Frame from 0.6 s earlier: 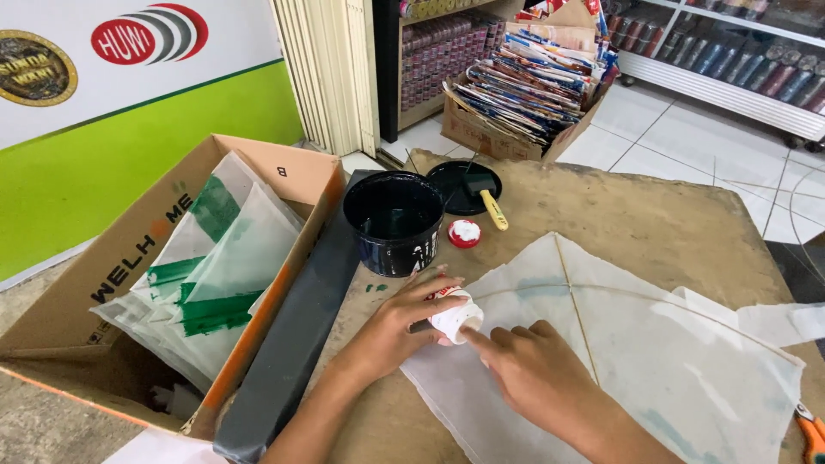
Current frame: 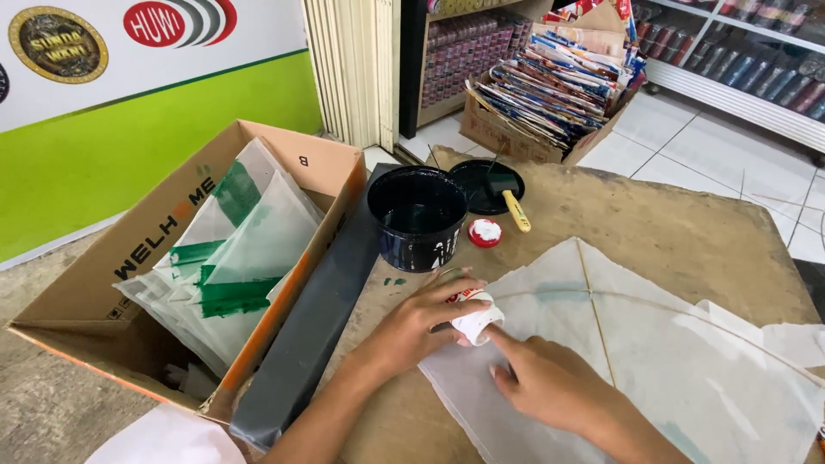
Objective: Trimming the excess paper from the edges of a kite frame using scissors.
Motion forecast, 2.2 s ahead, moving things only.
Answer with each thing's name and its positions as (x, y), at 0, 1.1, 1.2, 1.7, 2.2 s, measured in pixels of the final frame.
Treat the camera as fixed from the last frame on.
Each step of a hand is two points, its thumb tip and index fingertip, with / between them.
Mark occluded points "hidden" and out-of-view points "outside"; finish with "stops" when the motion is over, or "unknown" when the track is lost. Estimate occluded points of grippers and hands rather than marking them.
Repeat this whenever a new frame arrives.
small white glue jar with red label: (476, 317) (470, 299) (466, 291) (443, 285) (447, 294)
left hand: (468, 338)/(486, 308) (464, 323)/(471, 275) (463, 317)/(465, 265) (470, 287)/(466, 251) (568, 368)/(580, 336)
right hand: (493, 367)/(481, 343) (513, 359)/(475, 316) (527, 350)/(483, 306) (552, 323)/(523, 286) (692, 417)/(663, 366)

